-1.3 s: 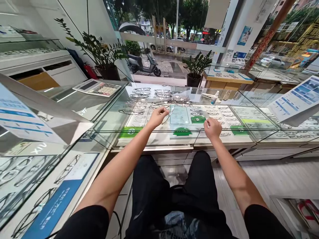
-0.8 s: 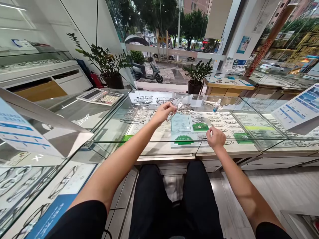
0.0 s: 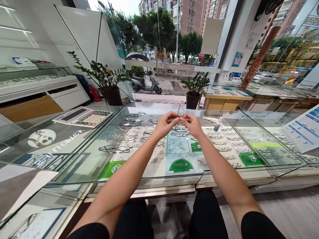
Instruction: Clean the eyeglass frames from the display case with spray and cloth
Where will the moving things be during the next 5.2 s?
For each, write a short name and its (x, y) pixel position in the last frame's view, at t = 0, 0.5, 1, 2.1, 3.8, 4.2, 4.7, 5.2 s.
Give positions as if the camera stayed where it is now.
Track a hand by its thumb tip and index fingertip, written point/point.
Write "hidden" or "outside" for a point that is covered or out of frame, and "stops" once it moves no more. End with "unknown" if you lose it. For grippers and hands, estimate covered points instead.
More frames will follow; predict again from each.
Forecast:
thin metal-rimmed eyeglasses: (180, 116) (182, 115) (171, 113) (181, 116) (190, 113) (232, 102) (244, 102) (248, 102)
left hand: (180, 120)/(178, 119) (181, 121)/(180, 117) (175, 115)/(172, 112) (181, 123)/(180, 118) outside/(245, 237) (196, 121)/(190, 121) unknown
right hand: (180, 118)/(183, 122) (182, 117)/(183, 120) (183, 119)/(187, 125) (186, 117)/(183, 114) (189, 113)/(186, 114) (226, 104)/(221, 101) (232, 106)/(229, 98) (239, 105)/(237, 99)

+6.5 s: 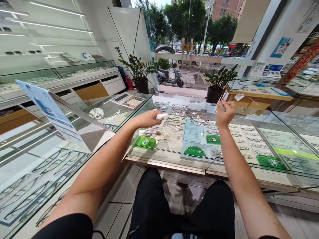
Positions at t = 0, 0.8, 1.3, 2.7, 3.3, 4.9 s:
thin metal-rimmed eyeglasses: (223, 106) (200, 105) (196, 108) (195, 113) (200, 107) (197, 114)
small spray bottle: hidden (187, 105) (188, 108) (185, 106) (191, 112) hidden
right hand: (220, 102)/(219, 102) (200, 106)/(199, 109) (195, 110)/(194, 113) (194, 111)/(193, 114) (201, 106)/(200, 109) (198, 110)/(199, 112)

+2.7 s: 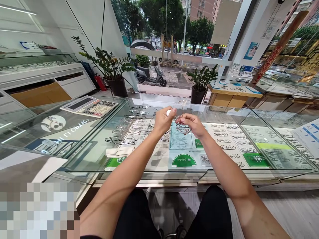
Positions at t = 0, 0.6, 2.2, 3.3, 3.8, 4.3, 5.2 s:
thin metal-rimmed eyeglasses: (182, 121) (187, 113) (185, 122) (190, 120) (204, 103) (193, 111) (195, 107)
small spray bottle: (169, 114) (177, 120) hidden (91, 122) stops
beige cleaning cloth: (118, 153) (118, 153) (118, 153) (148, 125) (186, 118) (179, 120) (188, 125)
left hand: (177, 108)/(170, 118) (185, 118)/(177, 124) unknown
right hand: (181, 119)/(180, 122) (188, 112)/(187, 115) (185, 118)/(186, 119) (192, 113)/(192, 115) (209, 105)/(204, 109) (194, 109)/(192, 111) (195, 109)/(193, 112)

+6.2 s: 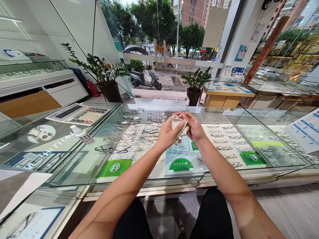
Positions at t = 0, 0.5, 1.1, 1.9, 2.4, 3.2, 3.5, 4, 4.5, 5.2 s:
thin metal-rimmed eyeglasses: (181, 119) (183, 119) (182, 114) (183, 114) (182, 114) (178, 125) (178, 125) (176, 126) (175, 130) (188, 109)
beige cleaning cloth: (178, 127) (182, 129) (178, 129) (182, 129) (177, 129) (169, 125) (170, 123) (168, 130) (167, 133) (158, 118)
left hand: (187, 122)/(183, 119) (184, 121)/(186, 123) (180, 118)/(182, 122) (185, 122)/(182, 127) (183, 119)/(181, 124) (168, 109)/(170, 118) (178, 120)/(176, 115) (173, 113)/(173, 123) (178, 117)/(171, 123) (166, 88)/(163, 99)
right hand: (183, 115)/(181, 118) (185, 114)/(184, 116) (183, 116)/(183, 117) (185, 115)/(185, 117) (182, 117)/(182, 119) (178, 124)/(179, 125) (180, 123)/(180, 123) (178, 129)/(176, 129) (176, 130)/(176, 131) (192, 106)/(192, 109)

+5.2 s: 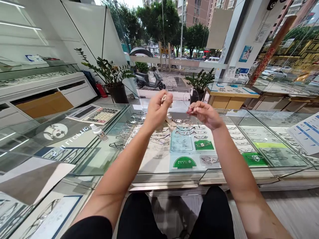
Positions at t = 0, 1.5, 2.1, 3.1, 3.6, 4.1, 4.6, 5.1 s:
thin metal-rimmed eyeglasses: (192, 110) (181, 73) (183, 74) stops
beige cleaning cloth: (168, 118) (149, 78) (150, 79) (152, 80) (152, 80) (152, 80) (153, 79) (155, 81)
left hand: (174, 93)/(171, 101) (175, 84)/(161, 66) (176, 83)/(163, 68) (176, 85)/(163, 68) (177, 83)/(166, 68) (176, 83)/(166, 66) (179, 82)/(166, 59) (181, 82)/(165, 66)
right hand: (195, 108)/(195, 110) (195, 92)/(204, 71) (195, 89)/(205, 73) (199, 87)/(205, 71) (199, 87)/(207, 69) (199, 85)/(208, 70) (201, 86)/(207, 67) (201, 86)/(207, 71)

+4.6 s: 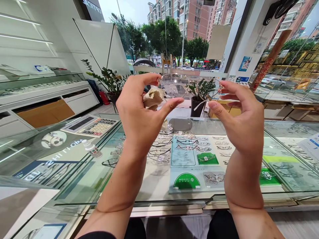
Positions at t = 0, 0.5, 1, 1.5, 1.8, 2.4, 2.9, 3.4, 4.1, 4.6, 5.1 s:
beige cleaning cloth: (154, 98) (156, 100) (158, 100) (160, 102) (158, 104) (151, 97) (158, 100) (157, 101) (159, 98) (160, 99) (160, 104)
left hand: (185, 101)/(169, 76) (187, 101)/(168, 82) (186, 100)/(169, 78) (184, 98)/(172, 81) (180, 94)/(169, 84) (182, 97)/(160, 77) (187, 105)/(164, 76) (180, 95)/(166, 76) (184, 100)/(164, 73) (186, 99)/(167, 69) (189, 99)/(168, 76)
right hand: (210, 104)/(217, 83) (209, 104)/(216, 86) (207, 103)/(216, 86) (209, 102)/(220, 86) (213, 99)/(217, 93) (205, 100)/(203, 92) (226, 88)/(208, 87) (230, 90)/(215, 85) (232, 87)/(213, 86) (233, 83)/(213, 89) (234, 92)/(210, 85)

